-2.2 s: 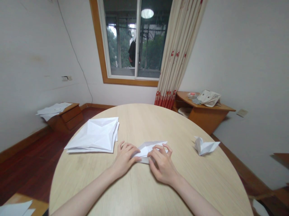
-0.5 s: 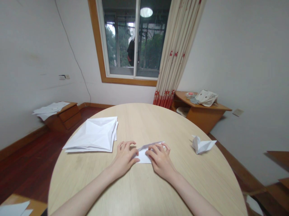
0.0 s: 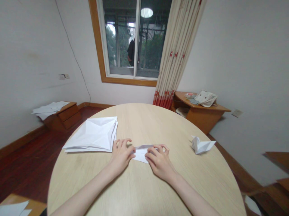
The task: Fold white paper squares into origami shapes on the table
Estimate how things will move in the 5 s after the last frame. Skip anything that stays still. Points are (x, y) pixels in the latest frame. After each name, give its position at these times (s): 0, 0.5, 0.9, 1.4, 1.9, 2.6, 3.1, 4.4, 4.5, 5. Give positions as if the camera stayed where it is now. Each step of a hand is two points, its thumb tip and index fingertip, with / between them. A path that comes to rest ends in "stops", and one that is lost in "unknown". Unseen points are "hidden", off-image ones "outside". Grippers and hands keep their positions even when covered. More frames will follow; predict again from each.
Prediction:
left hand: (133, 153)/(134, 151) (132, 152)/(136, 152) (132, 156)/(141, 148) (138, 156)/(142, 151) (141, 158)/(144, 149) (142, 160)/(143, 149) (142, 163)/(144, 151) (140, 162)/(144, 158) (141, 161)/(144, 158) (141, 159)/(142, 160)
right hand: (147, 157)/(146, 158) (147, 157)/(145, 155) (148, 157)/(142, 147) (148, 157)/(141, 148) (147, 158)/(142, 148) (146, 158)/(143, 148) (147, 158)/(146, 147) (148, 162)/(142, 155) (148, 162)/(142, 153) (147, 161)/(143, 158)

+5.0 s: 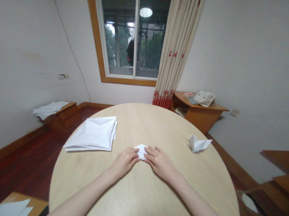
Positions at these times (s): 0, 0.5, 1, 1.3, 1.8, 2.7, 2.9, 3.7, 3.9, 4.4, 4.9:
left hand: (139, 157)/(141, 159) (138, 156)/(139, 158) (137, 155)/(138, 158) (138, 156)/(137, 159) (139, 157)/(136, 160) (138, 158)/(137, 155) (137, 158)/(137, 155) (135, 156)/(138, 154) (135, 155)/(141, 155) (139, 158)/(145, 155) (140, 161)/(143, 156)
right hand: (146, 159)/(142, 157) (147, 157)/(145, 158) (146, 156)/(147, 158) (145, 155)/(147, 158) (145, 156)/(146, 158) (148, 156)/(147, 155) (150, 156)/(147, 156) (152, 157)/(147, 154) (151, 157)/(143, 150) (148, 157)/(141, 152) (148, 158)/(142, 158)

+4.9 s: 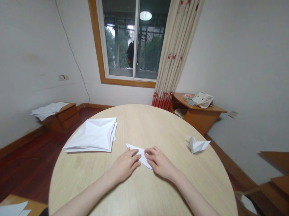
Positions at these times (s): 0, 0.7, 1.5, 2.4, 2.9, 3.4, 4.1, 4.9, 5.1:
left hand: (139, 162)/(142, 157) (140, 163)/(139, 154) (134, 157)/(141, 159) (138, 163)/(141, 162) (137, 161)/(140, 160) (138, 159)/(139, 159) (137, 161)/(139, 159) (136, 164)/(139, 160) (137, 164)/(140, 159)
right hand: (147, 159)/(142, 160) (148, 163)/(143, 166) (149, 163)/(145, 167) (145, 164)/(145, 166) (145, 160)/(144, 163) (144, 158)/(143, 160) (145, 160)/(145, 160) (150, 161)/(146, 161) (150, 161)/(146, 161)

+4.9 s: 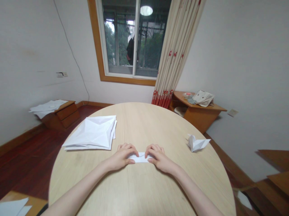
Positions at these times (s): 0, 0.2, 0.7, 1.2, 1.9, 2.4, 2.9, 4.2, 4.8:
left hand: (135, 162)/(138, 158) (137, 162)/(139, 156) (137, 163)/(140, 159) (138, 161)/(140, 160) (138, 155)/(139, 159) (137, 153)/(139, 158) (137, 157)/(138, 157) (136, 156)/(135, 154) (136, 153)/(136, 155)
right hand: (150, 159)/(146, 159) (150, 159)/(145, 158) (147, 159)/(139, 161) (145, 162)/(139, 162) (144, 157)/(140, 159) (145, 154)/(145, 158) (144, 156)/(142, 157) (145, 155)/(144, 155) (147, 152)/(145, 155)

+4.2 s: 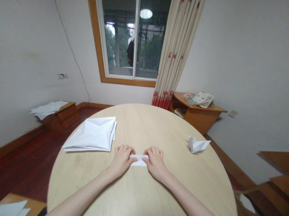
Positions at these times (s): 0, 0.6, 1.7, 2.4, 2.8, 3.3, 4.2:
white folded origami paper: (140, 160) (140, 154) (140, 158) stops
left hand: (136, 157)/(134, 155) (136, 155)/(135, 156) (136, 162)/(138, 161) (138, 161)/(139, 156) (137, 162)/(139, 157) (137, 161)/(138, 156) (137, 161)/(137, 154)
right hand: (144, 157)/(144, 156) (146, 154)/(145, 157) (143, 160)/(143, 163) (144, 158)/(143, 162) (144, 158)/(142, 161) (144, 155)/(140, 158) (144, 156)/(140, 156)

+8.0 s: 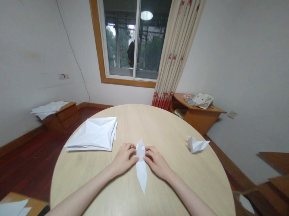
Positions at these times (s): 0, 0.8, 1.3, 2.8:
right hand: (144, 156)/(142, 158) (145, 156)/(140, 149) (144, 157)/(140, 150) (145, 153)/(146, 157)

